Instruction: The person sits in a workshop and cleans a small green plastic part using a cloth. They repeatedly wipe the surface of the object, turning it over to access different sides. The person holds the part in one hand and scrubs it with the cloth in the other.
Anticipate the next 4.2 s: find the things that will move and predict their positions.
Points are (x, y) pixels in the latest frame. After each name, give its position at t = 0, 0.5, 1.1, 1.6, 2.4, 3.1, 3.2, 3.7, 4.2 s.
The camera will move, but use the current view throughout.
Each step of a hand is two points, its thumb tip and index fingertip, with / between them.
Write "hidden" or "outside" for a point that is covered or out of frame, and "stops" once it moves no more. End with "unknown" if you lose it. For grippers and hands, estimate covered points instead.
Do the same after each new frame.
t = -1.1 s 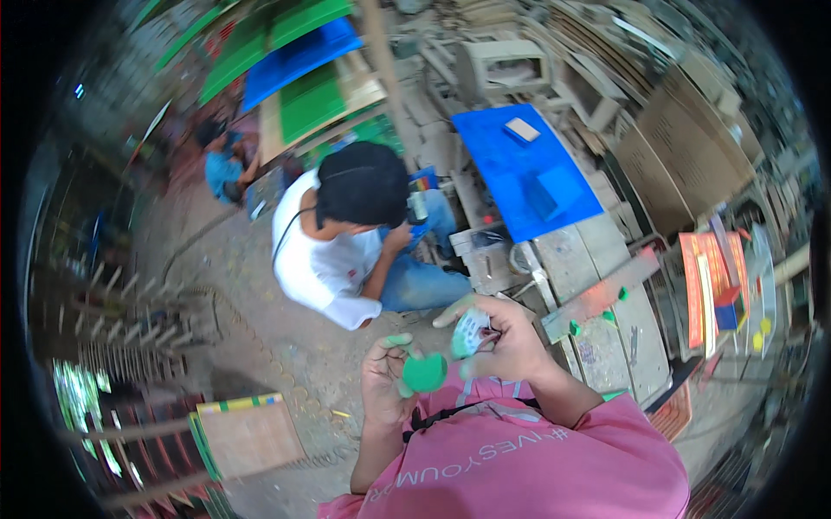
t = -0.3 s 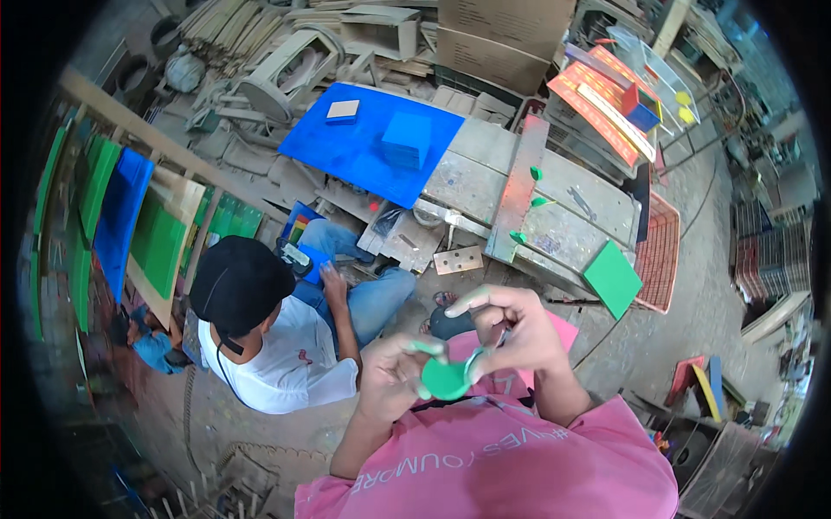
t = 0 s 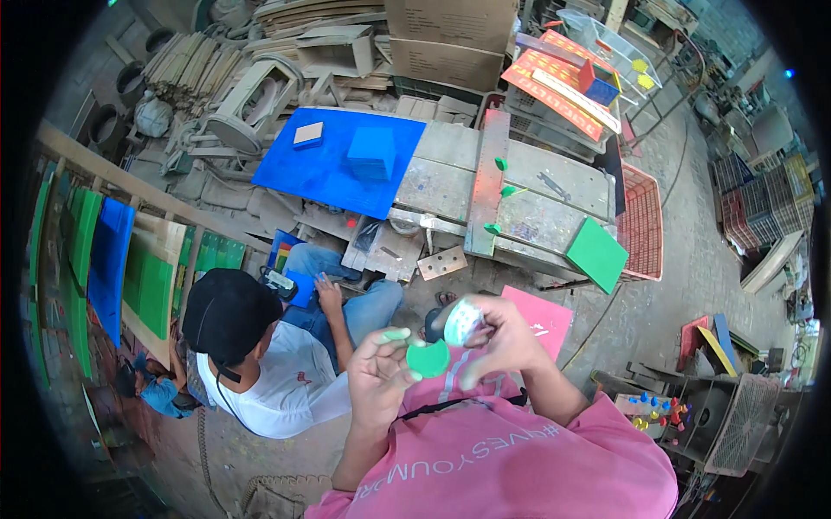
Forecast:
green round disc with a hole in its edge: (427, 357) (422, 325) (447, 335) (451, 360) (453, 272) (470, 178) (469, 174) (472, 158) (463, 142)
small green-stained white patterned cloth: (464, 323) (459, 325) (486, 331) (491, 311) (532, 242) (532, 218) (532, 214) (532, 198) (532, 198)
thin yellowish stick: hidden hidden hidden (520, 188) (520, 188) (510, 186) (509, 183) (504, 154) (483, 65)
left hand: (416, 374)/(403, 333) (435, 345)/(411, 300) (452, 358)/(450, 315) (451, 379)/(456, 334) (455, 291)/(454, 254) (479, 182)/(457, 173) (477, 178)/(455, 168) (485, 170)/(467, 147) (473, 153)/(457, 127)
right hand: (454, 371)/(446, 328) (445, 350)/(456, 293) (471, 345)/(479, 293) (478, 331)/(487, 276) (534, 242)/(536, 247) (518, 210)/(515, 204) (520, 208)/(517, 203) (543, 166)/(538, 162) (552, 119)/(538, 123)

